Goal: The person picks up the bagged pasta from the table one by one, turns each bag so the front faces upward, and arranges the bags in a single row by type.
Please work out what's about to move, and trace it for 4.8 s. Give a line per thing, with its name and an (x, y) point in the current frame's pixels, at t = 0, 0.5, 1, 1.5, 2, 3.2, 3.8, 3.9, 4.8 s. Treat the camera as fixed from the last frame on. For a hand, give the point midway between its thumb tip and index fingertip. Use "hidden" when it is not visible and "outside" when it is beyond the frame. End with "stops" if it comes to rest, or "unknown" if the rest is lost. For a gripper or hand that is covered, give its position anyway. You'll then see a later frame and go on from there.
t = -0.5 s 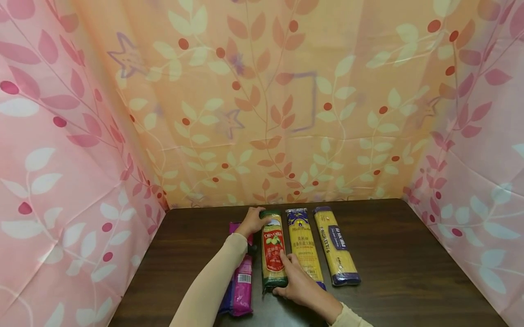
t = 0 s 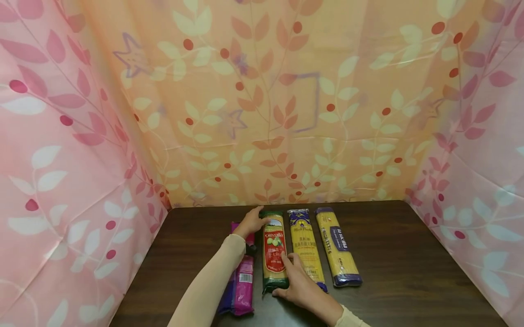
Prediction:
pink and purple spaghetti bag: (241, 269) (241, 269) (241, 269) (239, 266) (240, 267) (241, 271) (247, 266) (248, 265) (261, 256)
left hand: (266, 213) (256, 216) (246, 226) (246, 230) (246, 232) (245, 230) (250, 223) (251, 221) (253, 214)
right hand: (275, 273) (268, 278) (252, 288) (246, 293) (243, 295) (244, 297) (249, 288) (251, 287) (268, 277)

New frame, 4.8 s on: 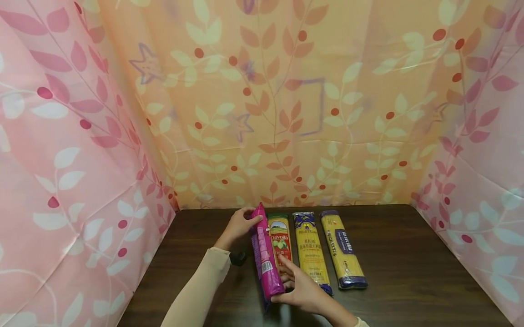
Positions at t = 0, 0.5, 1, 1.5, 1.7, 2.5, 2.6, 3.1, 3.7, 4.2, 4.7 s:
pink and purple spaghetti bag: (266, 255) (270, 250) (272, 243) (270, 243) (268, 245) (260, 252) (260, 252) (254, 249) (248, 250) stops
left hand: (259, 215) (261, 211) (258, 206) (257, 207) (257, 207) (247, 214) (246, 213) (245, 214) (241, 217) stops
right hand: (273, 276) (277, 279) (279, 268) (277, 267) (275, 269) (266, 274) (264, 274) (256, 273) (249, 272) stops

